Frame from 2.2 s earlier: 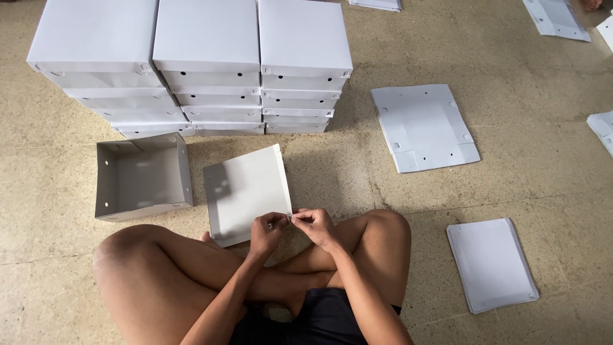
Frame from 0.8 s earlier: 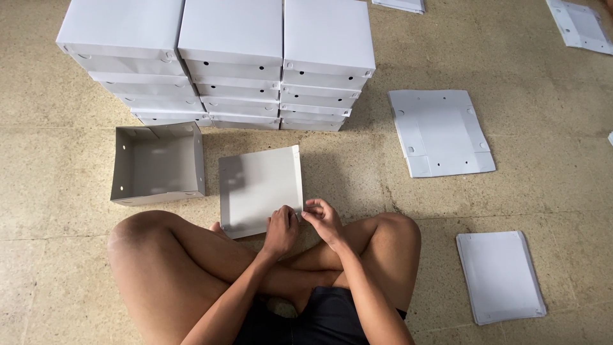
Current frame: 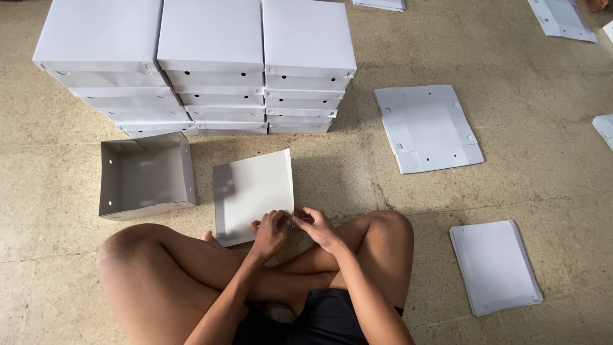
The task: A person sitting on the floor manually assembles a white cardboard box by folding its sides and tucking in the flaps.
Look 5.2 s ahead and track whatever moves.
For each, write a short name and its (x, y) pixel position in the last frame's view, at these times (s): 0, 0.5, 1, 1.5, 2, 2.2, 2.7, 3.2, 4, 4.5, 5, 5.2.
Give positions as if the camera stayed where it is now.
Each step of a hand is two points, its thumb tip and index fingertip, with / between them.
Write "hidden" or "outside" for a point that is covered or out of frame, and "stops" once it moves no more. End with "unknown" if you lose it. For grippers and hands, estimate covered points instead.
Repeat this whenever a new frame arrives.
shallow white cardboard box lid: (254, 196) (256, 197) (276, 209) (274, 211) (270, 210) (267, 212) (260, 216) (260, 214) (261, 214) (261, 215) (262, 217) (260, 208)
left hand: (289, 223)/(290, 223) (290, 228)/(286, 229) (299, 255)/(295, 253) (298, 221)/(296, 220) (313, 186)/(316, 180) (300, 191)/(302, 183) (303, 195)/(303, 187) (307, 199)/(308, 196) stops
right hand: (291, 218)/(291, 210) (295, 220)/(293, 212) (304, 206)/(303, 212) (309, 202)/(310, 214) (308, 200)/(317, 185) (309, 199)/(304, 190) (315, 200)/(315, 196) (318, 200)/(316, 203) (311, 199)/(308, 201) (310, 200)/(308, 200) (310, 202)/(308, 199) (314, 199)/(312, 196)

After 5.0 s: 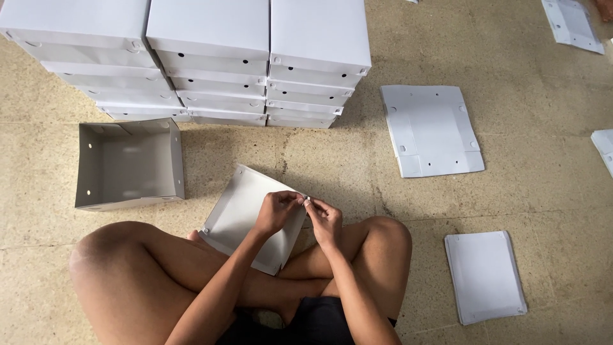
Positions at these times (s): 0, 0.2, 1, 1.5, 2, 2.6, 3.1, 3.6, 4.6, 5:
shallow white cardboard box lid: (255, 218) (254, 209) (253, 197) (256, 202) (260, 192) (272, 176) (270, 174) (266, 175) (257, 181) (258, 178)
left hand: (301, 201)/(303, 201) (303, 199)/(304, 198) (304, 200)/(305, 200) (304, 202)/(304, 201) (302, 212)/(303, 214) (238, 220)/(245, 208) (224, 205)/(230, 201) (224, 202)/(227, 204) (225, 217)/(226, 212) (224, 212)/(229, 210)
right hand: (307, 204)/(305, 201) (312, 202)/(309, 198) (309, 206)/(308, 203) (304, 210)/(311, 191) (302, 211)/(307, 198) (295, 221)/(298, 222) (291, 221)/(292, 220) (291, 219)/(292, 219) (291, 219)/(293, 221) (289, 219)/(290, 210)

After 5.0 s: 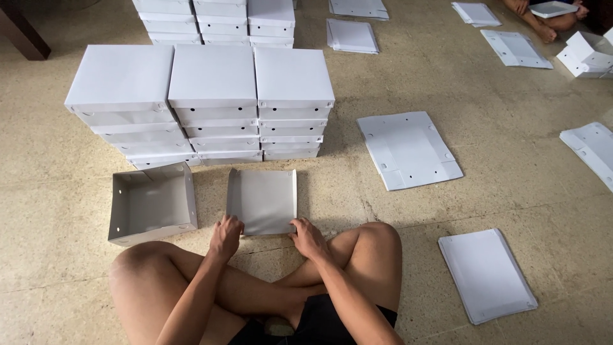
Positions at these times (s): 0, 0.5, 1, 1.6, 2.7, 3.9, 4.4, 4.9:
shallow white cardboard box lid: (262, 201) (265, 201) (268, 214) (279, 234) (274, 249) (275, 251) (272, 244) (281, 246)
left hand: (235, 236)/(239, 233) (251, 233)/(247, 225) (234, 205)/(231, 207) (241, 227)/(237, 199) (232, 205)/(244, 207) (239, 209)/(248, 210) (232, 205)/(244, 204) (237, 208)/(244, 217)
right hand: (292, 232)/(292, 224) (288, 231)/(294, 222) (299, 223)/(298, 224) (309, 213)/(310, 201) (302, 210)/(304, 209) (306, 215)/(308, 214) (305, 203)/(303, 200) (316, 202)/(302, 202)

